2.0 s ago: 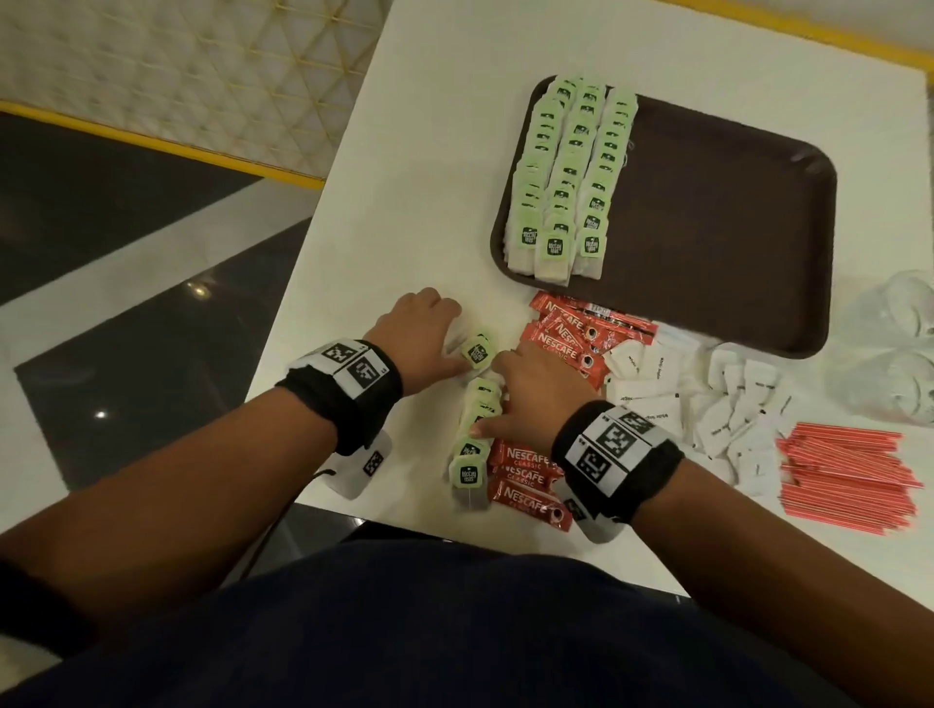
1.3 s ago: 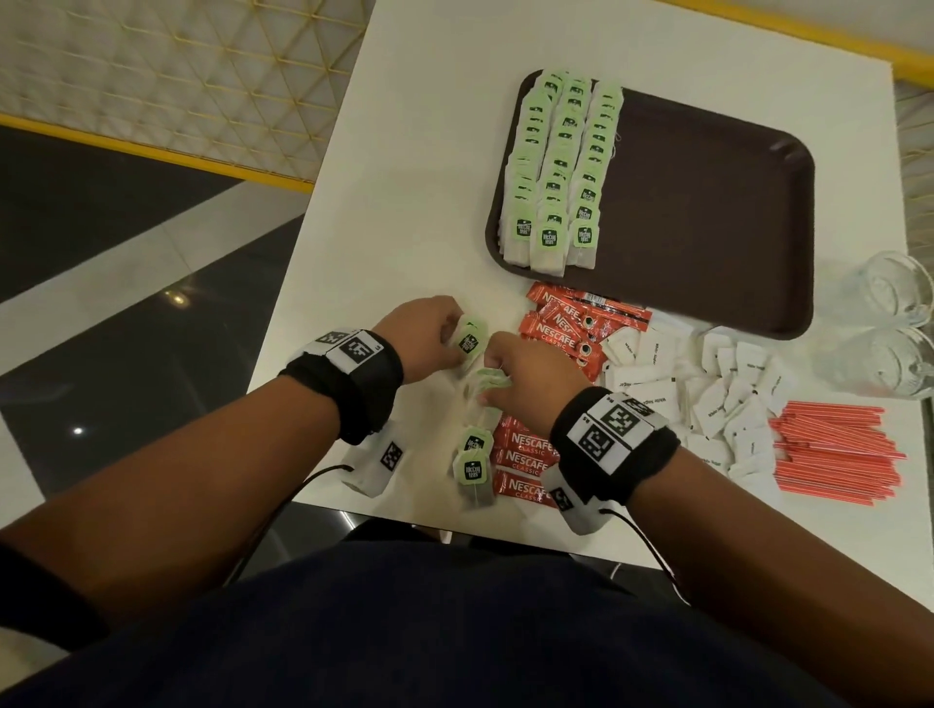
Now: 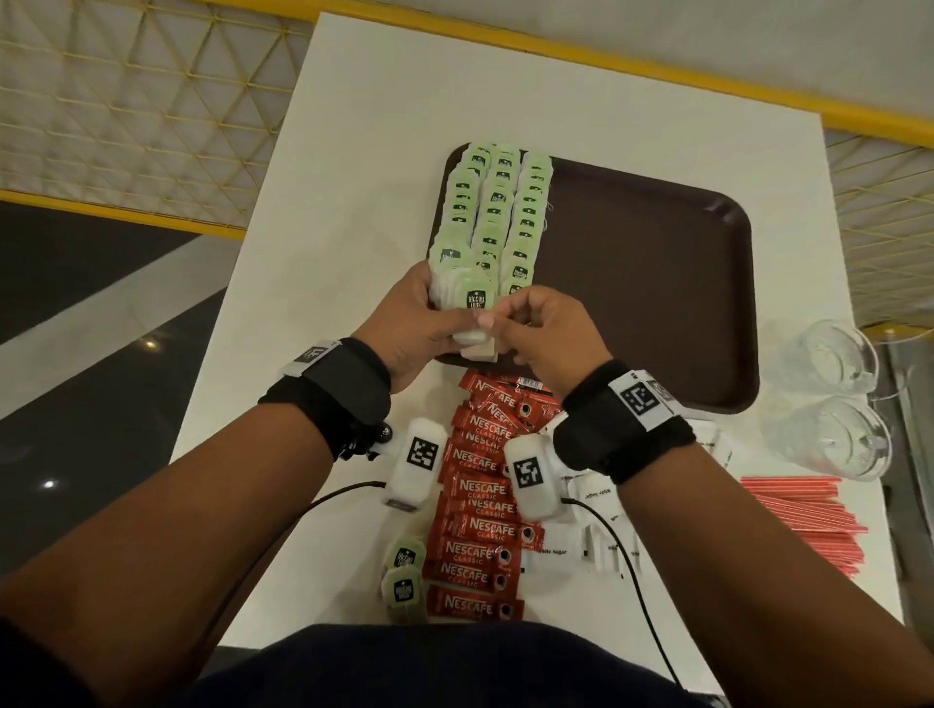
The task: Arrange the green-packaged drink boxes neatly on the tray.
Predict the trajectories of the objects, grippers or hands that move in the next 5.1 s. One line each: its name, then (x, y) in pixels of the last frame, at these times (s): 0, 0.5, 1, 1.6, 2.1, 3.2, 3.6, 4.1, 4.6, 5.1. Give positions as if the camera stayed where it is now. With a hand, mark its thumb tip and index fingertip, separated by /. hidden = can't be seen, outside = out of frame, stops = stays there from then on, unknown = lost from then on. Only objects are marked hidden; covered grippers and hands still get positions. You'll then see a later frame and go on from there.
green tea bag: (450, 263) (482, 263) (450, 259) (440, 262) (447, 266) (429, 272) (431, 274) (462, 274) (453, 274) (478, 297)
green tea bag: (474, 305) (499, 308) (522, 334) (521, 323) (517, 323) (518, 324) (514, 322) hidden hidden hidden
green tea bag: hidden hidden (462, 294) (453, 295) (465, 301) (440, 306) (439, 307) (490, 312) (514, 336) hidden
green tea bag: hidden hidden hidden hidden hidden hidden hidden (466, 295) (459, 300) (502, 327)
left hand: (495, 322)/(487, 276) (515, 317)/(496, 276) (469, 295)/(467, 274) (460, 298)/(460, 279) (460, 308)/(464, 286) (441, 311)/(444, 290) (438, 309)/(445, 292) (484, 316)/(487, 293) (459, 300)/(467, 291) (496, 324)/(495, 304)
right hand: (483, 315)/(494, 320) (508, 308)/(516, 298) (527, 327)/(538, 322) (510, 327)/(523, 310) (523, 313)/(540, 295) (510, 326)/(528, 323) (516, 316)/(537, 313) (493, 318)/(503, 321) (518, 337)/(532, 338) (506, 323)/(514, 325)

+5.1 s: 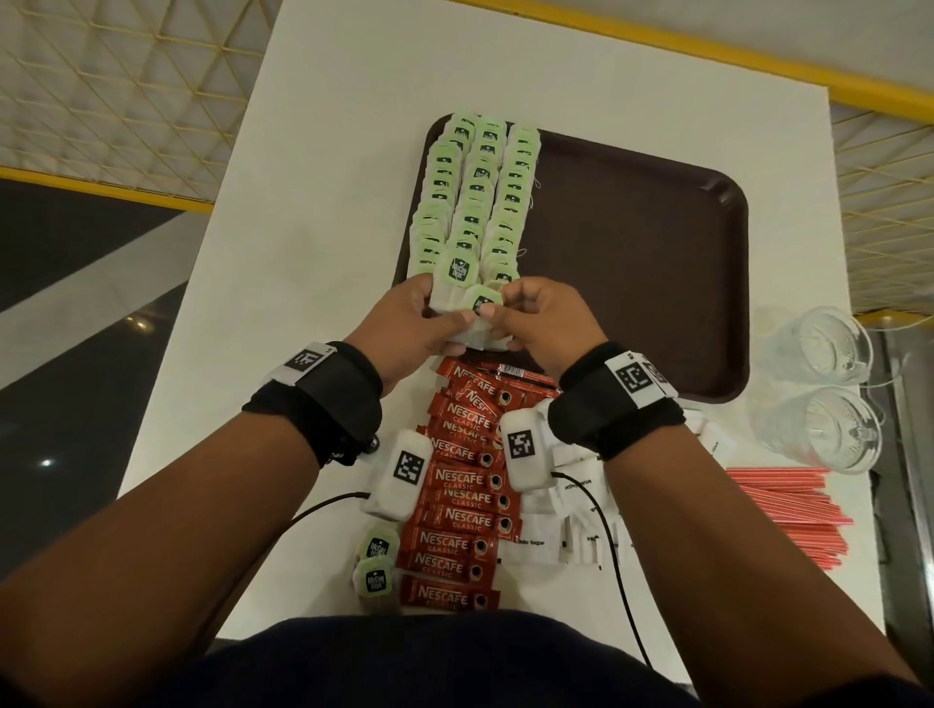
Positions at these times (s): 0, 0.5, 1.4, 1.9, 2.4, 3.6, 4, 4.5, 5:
green tea bag: (455, 279) (416, 278) (400, 273) (408, 272) (398, 274) (415, 309) stops
green tea bag: (480, 311) (501, 321) (500, 309) (456, 313) (458, 294) (458, 316) stops
left hand: (473, 308)/(473, 287) (417, 286)/(429, 284) (395, 282)/(414, 281) (400, 282)/(417, 279) (391, 283)/(406, 279) (414, 301)/(406, 306) (418, 305)/(402, 289) (385, 375)/(382, 376) (335, 510)/(338, 505)
right hand: (484, 307)/(494, 310) (487, 342)/(504, 314) (484, 327)/(511, 289) (458, 339)/(451, 322) (454, 312)/(458, 298) (465, 325)/(480, 312) (473, 323)/(494, 304) (419, 459)/(432, 444) (361, 590)/(371, 525)

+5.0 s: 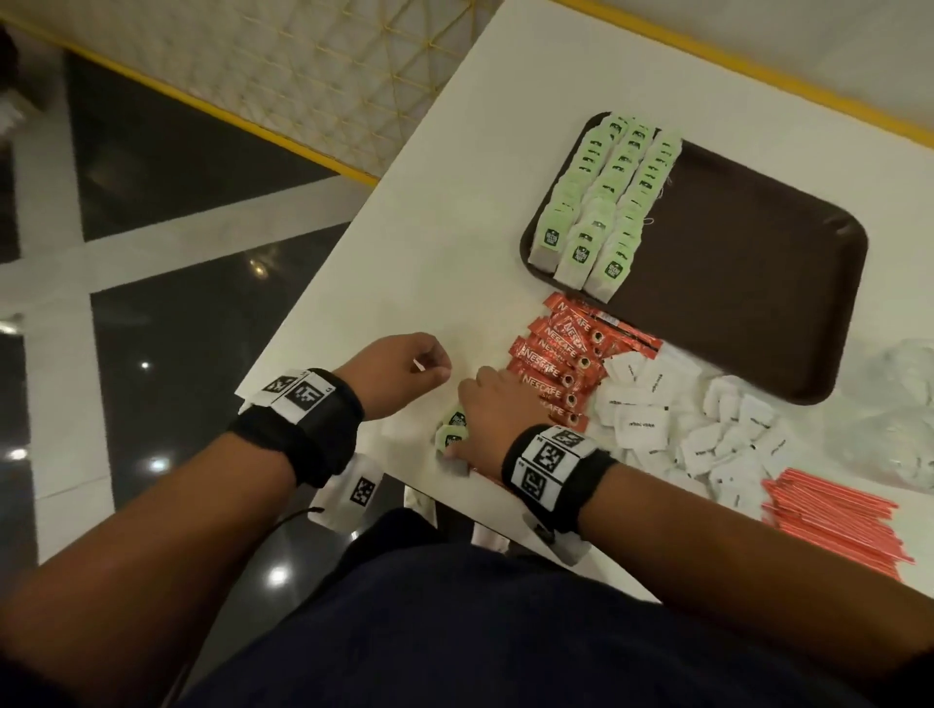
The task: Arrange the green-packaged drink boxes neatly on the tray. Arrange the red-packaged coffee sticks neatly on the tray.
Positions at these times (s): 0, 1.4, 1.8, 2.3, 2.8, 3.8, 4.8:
green tea bag: (455, 420) (573, 264) (575, 262) (577, 261) (580, 259) (579, 261) hidden
green tea bag: (451, 441) (605, 282) (595, 266) (603, 269) (604, 274) stops
left hand: (447, 367)/(447, 368) (569, 248)/(571, 251) (587, 254)/(592, 246) (597, 257)/(598, 248) (576, 245)/(577, 246) (536, 363)/(556, 332) (632, 202)/(644, 193)
right hand: (444, 440)/(463, 399) (615, 278)/(617, 267) (619, 250)/(622, 262) (607, 278)/(614, 279) (613, 272)/(627, 280) (557, 374)/(570, 358) (620, 251)/(612, 252)

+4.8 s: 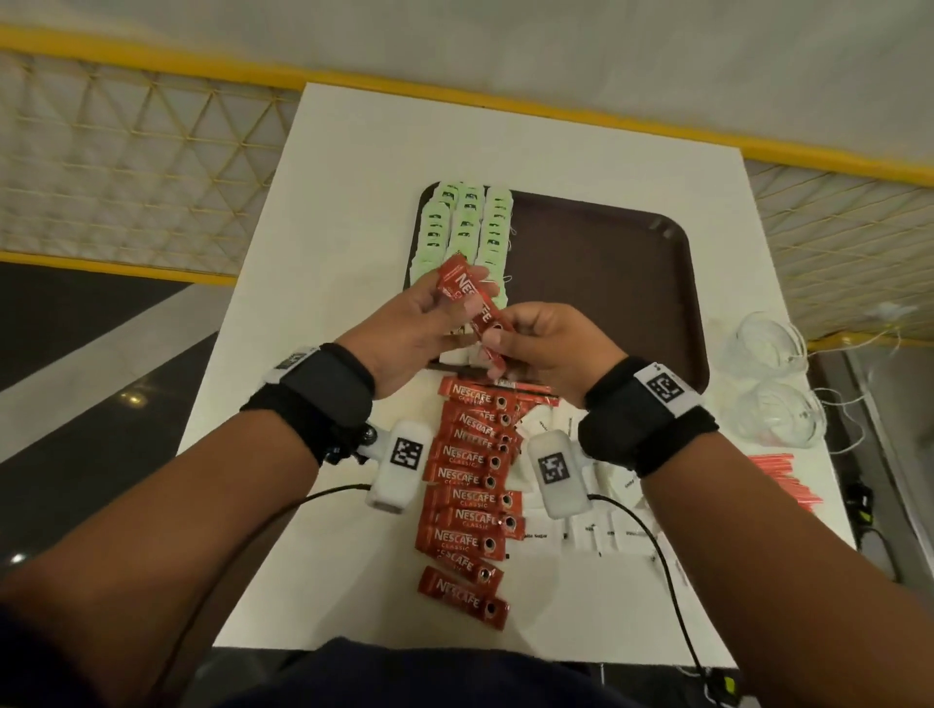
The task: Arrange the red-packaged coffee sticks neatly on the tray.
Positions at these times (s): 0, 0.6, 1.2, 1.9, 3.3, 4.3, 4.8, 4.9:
red Nescafe coffee stick: (474, 299) (503, 210) (536, 208) stops
red Nescafe coffee stick: hidden (506, 221) (472, 208) (496, 207) (540, 235) (539, 227) stops
red Nescafe coffee stick: hidden (505, 231) (460, 215) (484, 214) (488, 232) (537, 225) (536, 242) (536, 240)
left hand: (481, 297)/(489, 278) (512, 201)/(501, 212) (471, 184)/(454, 197) (495, 186)/(480, 192) (470, 204)/(481, 194) (506, 226)/(503, 200) (474, 226)/(467, 205) (469, 230)/(463, 208)
right hand: (488, 340)/(481, 342) (545, 216)/(545, 220) (563, 218)/(565, 211) (550, 191)/(560, 206) (560, 236)/(571, 234) (558, 232)/(560, 231) (548, 240)/(563, 240) (547, 236)/(565, 237)

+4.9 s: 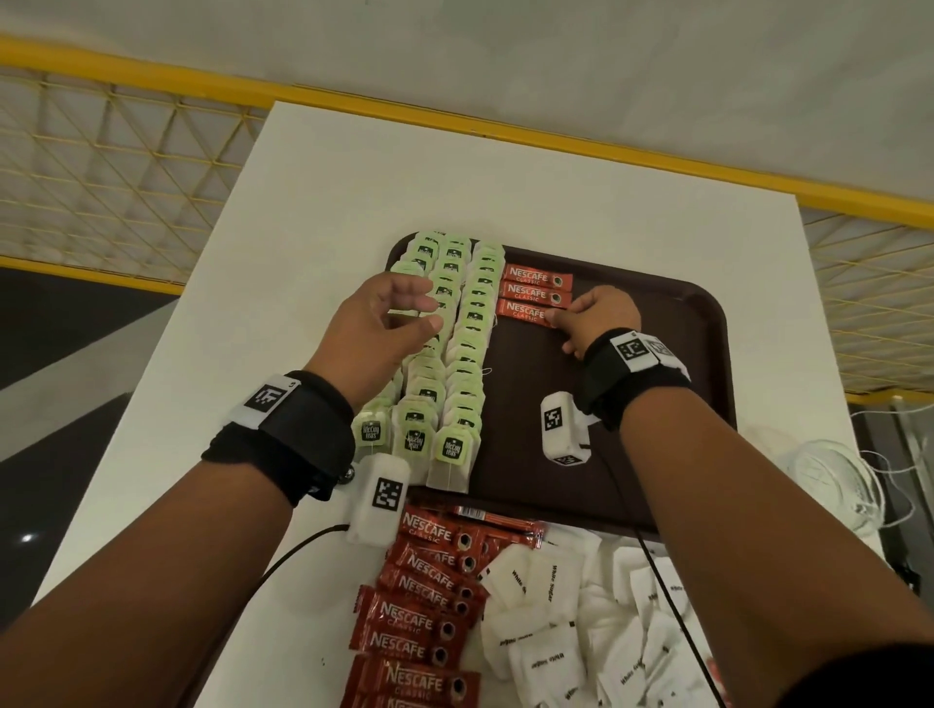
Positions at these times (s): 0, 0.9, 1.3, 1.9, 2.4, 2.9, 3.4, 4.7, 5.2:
red Nescafe coffee stick: hidden hidden (462, 524) (490, 521) (549, 448) (548, 362) (532, 335) stops
red Nescafe coffee stick: hidden hidden hidden hidden (475, 484) (474, 348) (477, 335) (528, 348) (529, 349)
red Nescafe coffee stick: hidden hidden hidden hidden (459, 477) (455, 363) (463, 351) (443, 342) (482, 356)
red Nescafe coffee stick: hidden hidden hidden hidden hidden hidden hidden (441, 323) (485, 378)
red Nescafe coffee stick: hidden hidden hidden hidden hidden hidden hidden (417, 328) (459, 348)
left hand: (434, 316)/(429, 285) (424, 552)/(443, 515) (410, 560)/(425, 520) (433, 565)/(435, 515) (450, 507)/(444, 497) (453, 377)/(453, 379) (460, 360)/(457, 361) (438, 348)/(435, 350) (483, 376)/(476, 369)
right hand: (544, 308)/(567, 310) (510, 524)/(508, 512) (490, 536)/(491, 528) (509, 523)/(507, 522) (572, 454)/(572, 437) (562, 360)/(584, 355) (543, 329)/(576, 325) (553, 351)/(566, 361) (508, 366)/(515, 362)

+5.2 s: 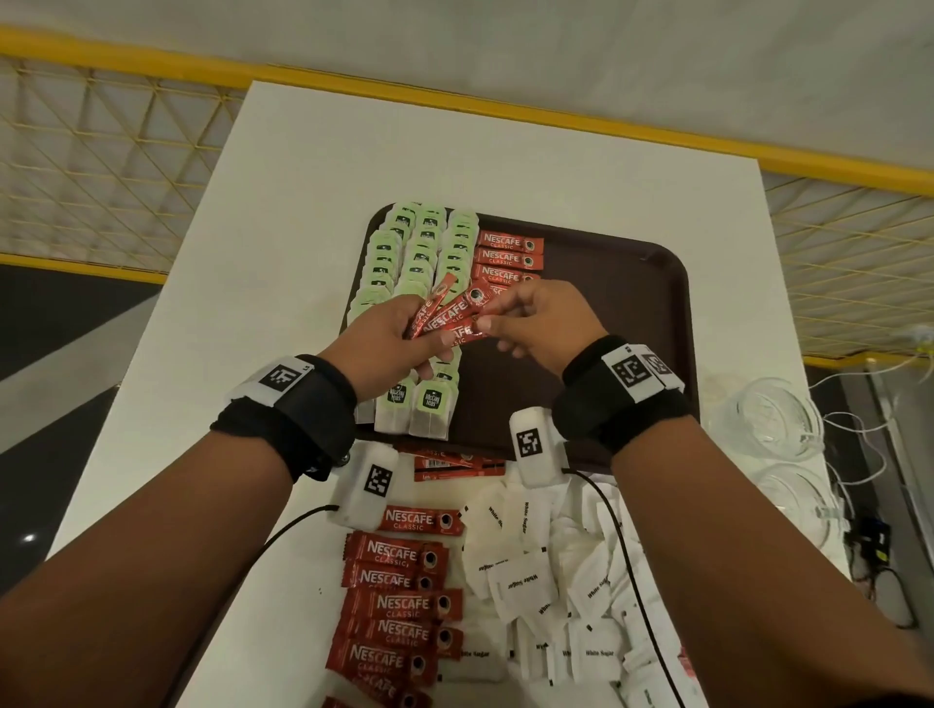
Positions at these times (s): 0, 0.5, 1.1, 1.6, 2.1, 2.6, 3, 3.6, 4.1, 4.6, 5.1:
red Nescafe coffee stick: (455, 311) (506, 337) (504, 331) stops
red Nescafe coffee stick: (460, 333) (425, 295) (448, 333) (510, 345) (502, 343) stops
red Nescafe coffee stick: (432, 302) (390, 290) (417, 321) (428, 319) (443, 352) (499, 364) (501, 365) (497, 377) stops
red Nescafe coffee stick: (460, 472) (460, 472) (460, 472) (460, 472) (460, 472) (460, 472) (460, 472) (460, 472) (450, 489) (439, 487) (453, 442)
red Nescafe coffee stick: (445, 460) (445, 460) (445, 460) (445, 460) (445, 460) (445, 460) (445, 460) (427, 471) (412, 480) (378, 477) hidden
left hand: (456, 328)/(450, 323) (405, 303)/(412, 310) (431, 333)/(435, 346) (406, 313)/(418, 334) (428, 354)/(439, 343) (425, 348)/(431, 341) (384, 402)/(391, 401) (426, 501)/(459, 460) (389, 487)/(413, 467) (363, 473)/(379, 452) (429, 396)/(427, 445)
right hand: (479, 319)/(486, 316) (537, 337)/(543, 338) (475, 315)/(479, 316) (538, 345)/(543, 352) (517, 324)/(530, 337) (535, 368)/(534, 365) (525, 365)/(538, 377) (490, 453)/(495, 457) (484, 481)/(472, 477) (478, 477)/(473, 478) (474, 454)/(477, 435)

